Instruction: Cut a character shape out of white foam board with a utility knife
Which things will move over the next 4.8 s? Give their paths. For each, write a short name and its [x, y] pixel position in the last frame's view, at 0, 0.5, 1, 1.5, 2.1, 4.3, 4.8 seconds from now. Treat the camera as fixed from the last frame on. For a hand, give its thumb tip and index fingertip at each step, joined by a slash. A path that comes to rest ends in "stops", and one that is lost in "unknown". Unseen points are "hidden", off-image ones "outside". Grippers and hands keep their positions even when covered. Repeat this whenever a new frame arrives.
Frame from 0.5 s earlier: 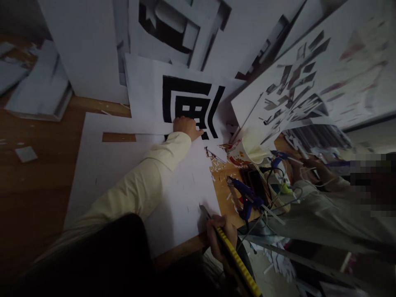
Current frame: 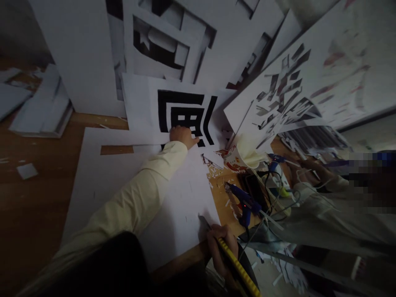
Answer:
yellow and black utility knife: [230, 256] [231, 194] [211, 185] [207, 185] [200, 186] hidden hidden
right hand: [210, 232]/[211, 241] [205, 166]/[206, 168] [193, 165]/[195, 165] [191, 165]/[194, 164] [189, 168]/[190, 167] unknown

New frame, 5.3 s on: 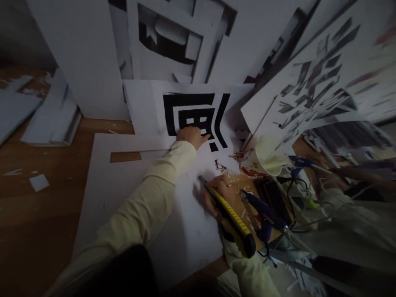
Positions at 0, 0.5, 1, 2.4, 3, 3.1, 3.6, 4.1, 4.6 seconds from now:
yellow and black utility knife: [229, 214] [234, 173] [251, 208] [237, 223] [242, 248] [239, 242] [244, 265] [248, 273] [256, 283]
white foam board with slot: [153, 202] [154, 202] [154, 211] [145, 233] [142, 235] [142, 234] [141, 235] stops
left hand: [211, 134]/[198, 138] [211, 134]/[198, 138] [218, 138]/[200, 139] [209, 155]/[200, 154] [209, 155]/[198, 155] stops
right hand: [205, 191]/[207, 186] [225, 157]/[230, 171] [258, 201]/[247, 215] [231, 211]/[231, 229] [235, 238]/[233, 255] [235, 232]/[234, 251] [241, 262]/[235, 273] [252, 281]/[247, 290] [239, 267]/[232, 276]

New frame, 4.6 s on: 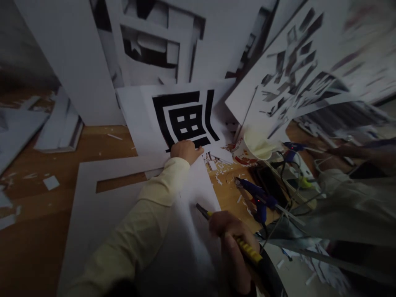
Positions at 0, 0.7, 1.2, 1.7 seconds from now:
yellow and black utility knife: [239, 243] hidden hidden [204, 223]
white foam board with slot: [142, 227] [145, 221] stops

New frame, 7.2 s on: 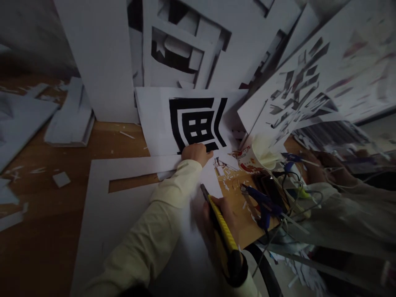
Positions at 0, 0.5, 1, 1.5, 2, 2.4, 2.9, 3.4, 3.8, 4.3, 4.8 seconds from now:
yellow and black utility knife: hidden [234, 223] [246, 235] [253, 252] [263, 230] [263, 236] [266, 246] [270, 256] [271, 261] [274, 267] [281, 282]

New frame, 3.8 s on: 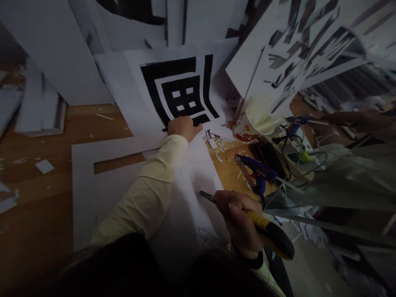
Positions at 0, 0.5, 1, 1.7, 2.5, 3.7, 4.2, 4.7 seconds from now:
yellow and black utility knife: [251, 219] [255, 224] [260, 236] [266, 242] [252, 189] [245, 180] [246, 188] [248, 196]
white foam board with slot: [145, 201] [143, 201] [143, 201] [144, 199] [157, 160] stops
paper with printed black character: [174, 92] [174, 90] [174, 91] [173, 91] [180, 82] [175, 88] stops
left hand: [202, 124]/[190, 129] [201, 124]/[191, 129] [202, 125]/[189, 129] [201, 124]/[189, 131] [206, 101]/[193, 95] [204, 121]/[191, 107] stops
right hand: [232, 206]/[238, 224] [236, 212]/[243, 229] [243, 221]/[247, 240] [249, 231]/[249, 249] [243, 176]/[228, 188] [227, 164]/[225, 184] [228, 169]/[226, 189] [229, 177]/[227, 196]

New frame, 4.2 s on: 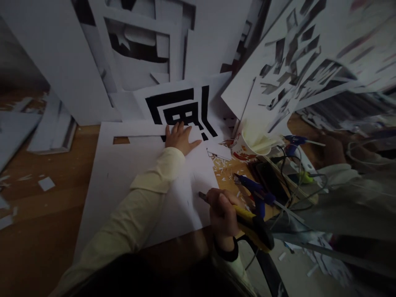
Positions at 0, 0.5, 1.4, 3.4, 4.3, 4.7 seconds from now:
yellow and black utility knife: [239, 214] [241, 224] [237, 196] [225, 174] [255, 177] [277, 179]
right hand: [221, 192]/[219, 214] [222, 201]/[220, 222] [210, 181]/[214, 198] [206, 170]/[214, 184] unknown

